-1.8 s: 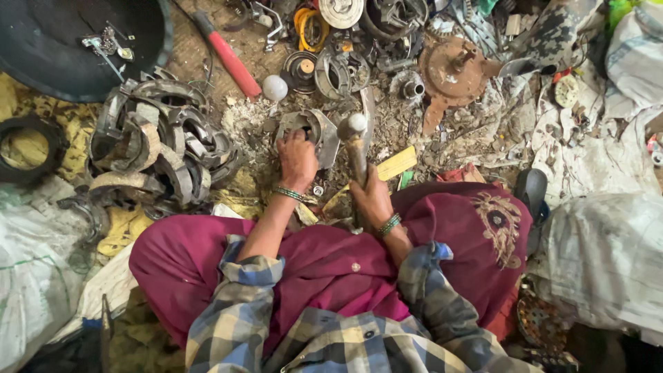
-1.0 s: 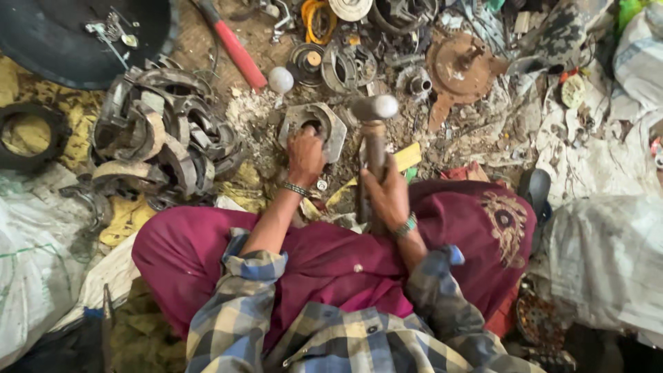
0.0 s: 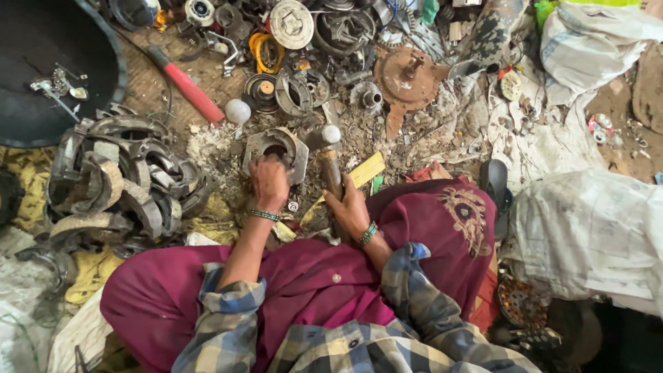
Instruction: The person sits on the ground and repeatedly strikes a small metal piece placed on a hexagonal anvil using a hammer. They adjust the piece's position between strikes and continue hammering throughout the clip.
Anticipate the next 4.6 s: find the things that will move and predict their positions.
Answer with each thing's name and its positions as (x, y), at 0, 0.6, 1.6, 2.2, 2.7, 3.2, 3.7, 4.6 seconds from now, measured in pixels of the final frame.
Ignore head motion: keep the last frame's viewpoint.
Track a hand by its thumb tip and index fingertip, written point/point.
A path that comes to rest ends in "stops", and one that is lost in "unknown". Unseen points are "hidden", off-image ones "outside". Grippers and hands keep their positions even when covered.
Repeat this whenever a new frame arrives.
hammer with wooden handle: (329, 164) (326, 168) (386, 145) (377, 143) (337, 156) (321, 166) (336, 168) (334, 150)
left hand: (283, 171)/(282, 172) (289, 171)/(284, 172) (292, 169)/(287, 166) (294, 169)/(287, 159) (291, 167)/(287, 160) (292, 165)/(284, 163) (295, 165)/(289, 155) (292, 164)/(282, 164)
right hand: (324, 191)/(337, 173) (322, 192)/(336, 177) (356, 171)/(375, 158) (352, 176)/(367, 162) (332, 188)/(345, 171) (319, 192)/(333, 168) (325, 193)/(341, 172) (331, 190)/(346, 172)

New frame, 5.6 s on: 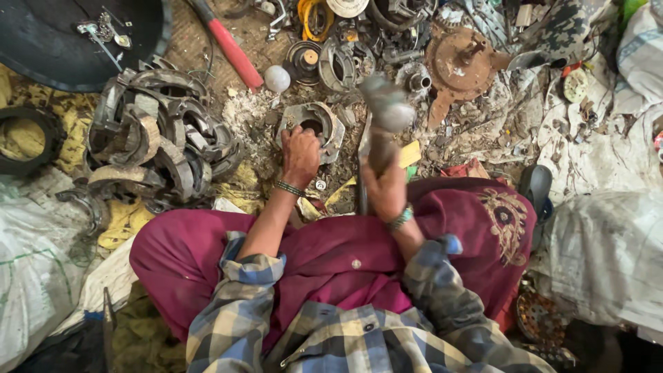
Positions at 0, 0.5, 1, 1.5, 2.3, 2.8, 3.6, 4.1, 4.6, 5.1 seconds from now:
hammer with wooden handle: (383, 137) (412, 131) (428, 161) (419, 174) stops
curved metal brake shoe: (315, 114) (316, 112) (304, 116) (297, 129) (307, 136) (316, 135) (343, 142) (342, 145) (332, 152) (291, 124)
left hand: (319, 145)/(317, 149) (315, 130)/(307, 122) (299, 129)/(301, 126) (297, 132)/(299, 134) (303, 136)/(301, 137) (311, 138)/(312, 138) (336, 162)/(338, 152) (345, 171)/(343, 162) (319, 157)/(324, 138) (289, 138)/(282, 122)
right hand: (363, 161)/(383, 142) (394, 152)/(401, 148) (414, 158)/(414, 160) (365, 173)/(373, 152) (357, 182)/(362, 174) (353, 178)/(369, 170) (355, 167)/(357, 171) (349, 164)/(351, 161) (347, 165)/(352, 145) (344, 183)/(360, 177)

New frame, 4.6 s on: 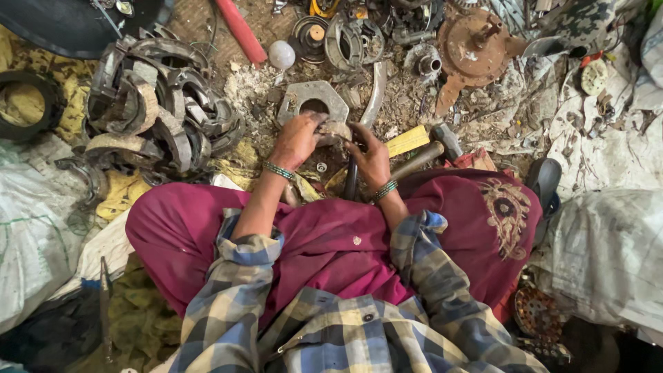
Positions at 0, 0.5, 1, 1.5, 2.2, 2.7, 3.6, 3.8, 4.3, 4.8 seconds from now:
curved metal brake shoe: (335, 131) (293, 98) (297, 98) (288, 104) (285, 102) (293, 100) (291, 102) (290, 97) (292, 99) (297, 101)
curved machete blade: (372, 112) (366, 120) (370, 112) (320, 110) (338, 93) (335, 92) (491, 79) (324, 97) (330, 100) (386, 83)
left hand: (320, 135)/(327, 115) (291, 113)/(283, 96) (294, 114)/(284, 96) (289, 116)/(292, 103) (283, 104)/(261, 90) (281, 102)/(262, 89) (290, 109)/(263, 83) (288, 108)/(257, 86) (290, 110)/(259, 86) (287, 106)/(284, 102)
right hand: (348, 145)/(355, 125) (345, 166)/(362, 161) (351, 157)/(353, 155) (337, 164)/(346, 153) (342, 155)/(352, 141) (345, 152)/(353, 138) (366, 141)/(377, 132) (342, 151)/(351, 140) (347, 149)/(355, 143) (353, 141)/(363, 133)

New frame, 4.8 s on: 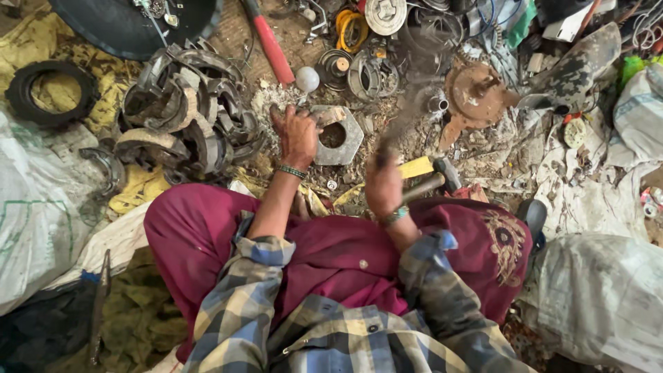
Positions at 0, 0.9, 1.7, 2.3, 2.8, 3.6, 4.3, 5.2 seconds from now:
curved machete blade: (406, 109) (387, 87) (501, 139) (436, 120) (507, 104) (374, 100) (404, 81) (359, 113)
left hand: (309, 119)/(313, 114) (307, 128)/(306, 124) (311, 125)/(284, 103) (312, 123)/(288, 101) (308, 125)/(286, 106) (311, 124)/(303, 108) (315, 122)/(317, 113) (314, 125)/(316, 124)
right hand: (370, 157)/(379, 151) (372, 166)/(386, 152) (381, 160)/(394, 152) (382, 151)/(388, 148) (388, 147)/(392, 143) (374, 156)/(382, 155) (382, 153)/(396, 144) (367, 170)/(375, 171)

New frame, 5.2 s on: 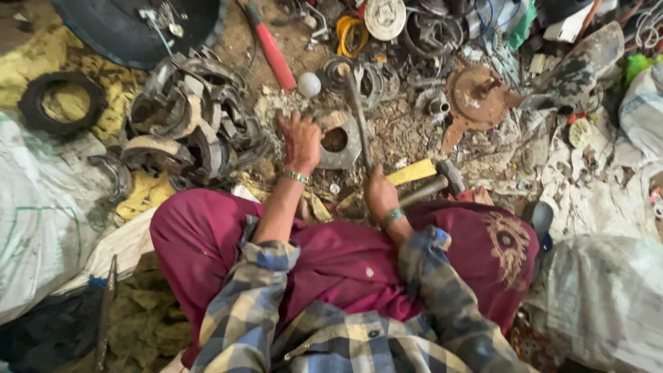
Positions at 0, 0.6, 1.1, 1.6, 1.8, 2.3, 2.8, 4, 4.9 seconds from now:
curved metal brake shoe: (324, 121) (328, 119) (329, 122) (329, 118) (331, 119) (314, 97) (304, 105) (316, 117) (318, 118)
curved machete blade: (358, 116) (353, 113) (366, 111) (361, 109) (355, 118) (360, 119) (361, 121) (354, 120) (399, 110)
left hand: (314, 129)/(316, 127) (323, 134)/(322, 121) (322, 134)/(322, 119) (332, 136)/(323, 106) (341, 130)/(330, 113) (319, 105)/(313, 108) (300, 101)/(300, 108) (309, 111)/(308, 118) (310, 116)/(314, 128)
right hand: (368, 173)/(376, 173) (363, 177)/(373, 164) (368, 174)/(377, 167) (364, 175)/(374, 163) (362, 179)/(372, 169) stops

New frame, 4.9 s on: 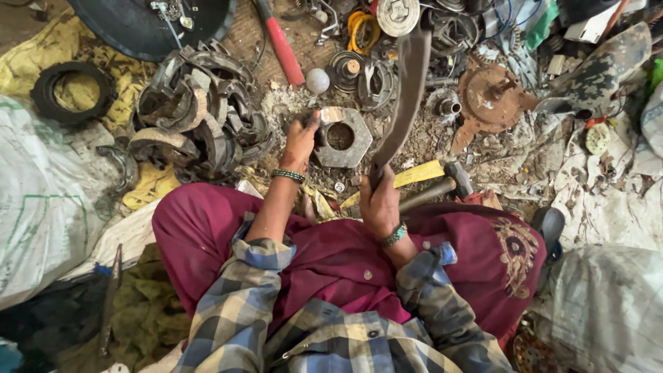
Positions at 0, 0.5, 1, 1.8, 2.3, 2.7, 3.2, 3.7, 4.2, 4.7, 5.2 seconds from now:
curved machete blade: (407, 109) (430, 117) (425, 111) (377, 119) (346, 118) (340, 121) (345, 118) (370, 116) (431, 131) (477, 136) (452, 113)
right hand: (363, 180)/(381, 163) (371, 180)/(389, 168) (370, 176)/(384, 164) (366, 178)/(379, 168) (351, 181)/(363, 166) (357, 177)/(364, 172) (354, 177)/(361, 168) (362, 170)/(372, 161) (373, 168)/(384, 163) stops

